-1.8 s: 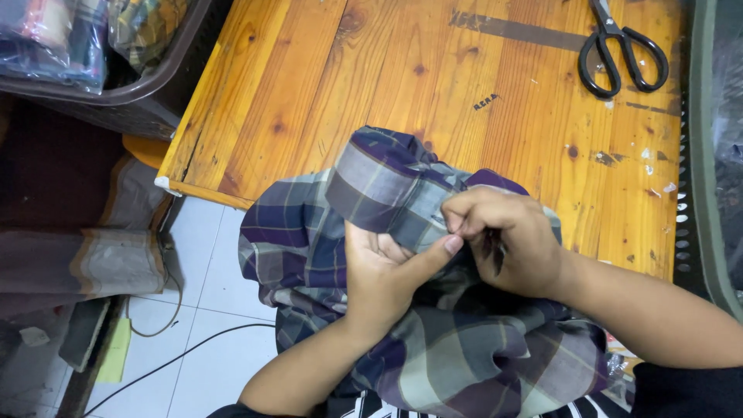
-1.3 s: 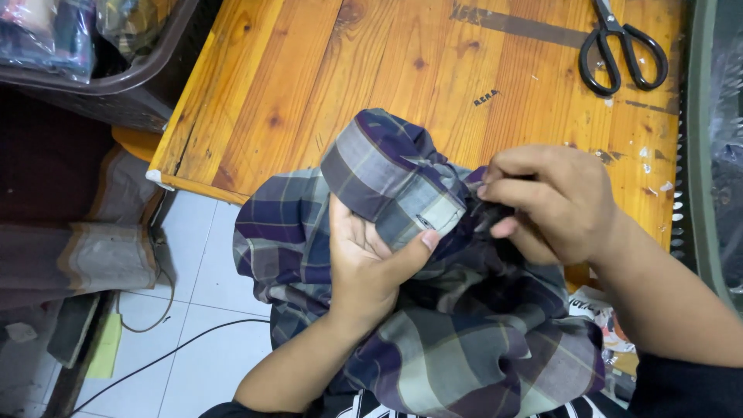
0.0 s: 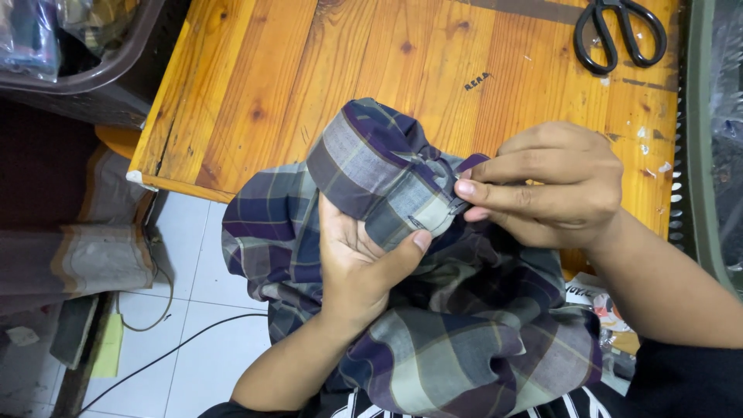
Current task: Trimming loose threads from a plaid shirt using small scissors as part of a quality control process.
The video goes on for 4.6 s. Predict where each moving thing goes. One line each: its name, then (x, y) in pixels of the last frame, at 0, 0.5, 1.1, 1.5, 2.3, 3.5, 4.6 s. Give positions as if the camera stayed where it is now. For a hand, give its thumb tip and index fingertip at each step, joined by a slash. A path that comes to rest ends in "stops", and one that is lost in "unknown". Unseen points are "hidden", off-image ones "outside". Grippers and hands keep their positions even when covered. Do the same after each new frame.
purple and grey plaid shirt: (412, 273) (412, 274) (413, 273) (414, 276) (412, 281) (410, 288) (432, 259)
small black thread snips: (463, 207) (464, 211) (466, 224) (521, 246) hidden (501, 222) hidden
left hand: (426, 235)/(368, 161) (423, 234)/(364, 158) (425, 232)/(367, 159) (426, 232)/(371, 167) (395, 249)/(394, 171) (426, 268)/(428, 265) (485, 279)/(449, 171)
right hand: (460, 206)/(461, 194) (464, 214)/(466, 199) (468, 227)/(467, 211) (455, 214)/(446, 213) (476, 155)/(431, 143) (448, 232)/(436, 223) (594, 90)/(572, 99)

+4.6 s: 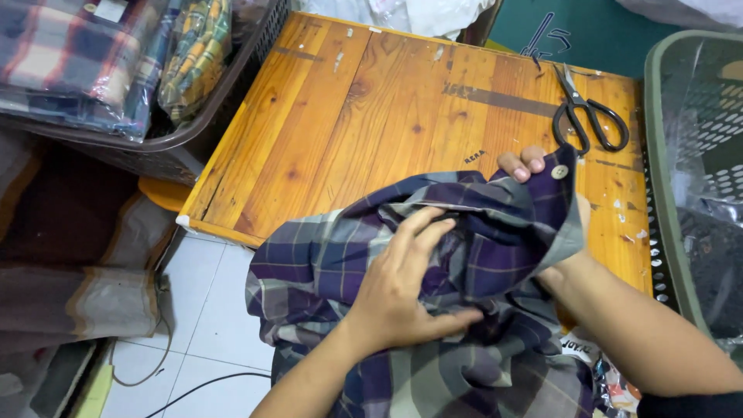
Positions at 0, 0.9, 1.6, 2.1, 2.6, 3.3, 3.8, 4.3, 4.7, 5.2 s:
purple and grey plaid shirt: (435, 296) (426, 295) (424, 309) (428, 310) (444, 306) (432, 312) (426, 315) (421, 312) stops
small black thread snips: hidden (541, 203) hidden hidden (503, 301) (492, 300) (485, 281) (465, 283) (474, 271) (463, 272)
left hand: (480, 313)/(449, 223) (368, 228)/(354, 194) (431, 291)/(413, 245) (351, 230)/(349, 254) (415, 283)/(390, 262) (360, 223)/(370, 222) (361, 265)/(358, 264) (408, 235)/(405, 226) (417, 265)/(422, 253) (422, 264)/(420, 267)
right hand: (556, 169)/(541, 174) (486, 179)/(505, 194) (480, 269)/(453, 259) (469, 292)/(453, 289) (475, 256)/(465, 248) (453, 293)/(443, 285) (445, 260)/(442, 256) (433, 269)/(428, 268) (434, 260)/(441, 253) (435, 264)/(436, 243)

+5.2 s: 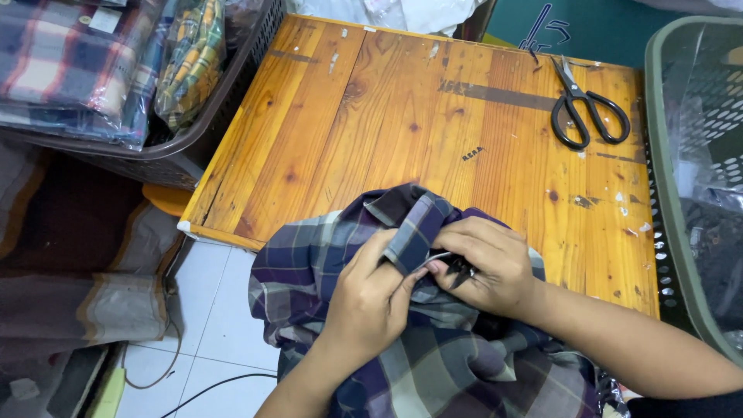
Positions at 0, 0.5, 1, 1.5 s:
small black thread snips: (460, 271) (469, 253) (458, 240) (468, 240)
left hand: (418, 264)/(416, 267) (416, 253)/(420, 227) (417, 242)/(420, 218) (431, 246)/(423, 231)
right hand: (431, 264)/(433, 243) (433, 247)/(426, 239) (428, 235)/(424, 235) (452, 235)/(439, 234)

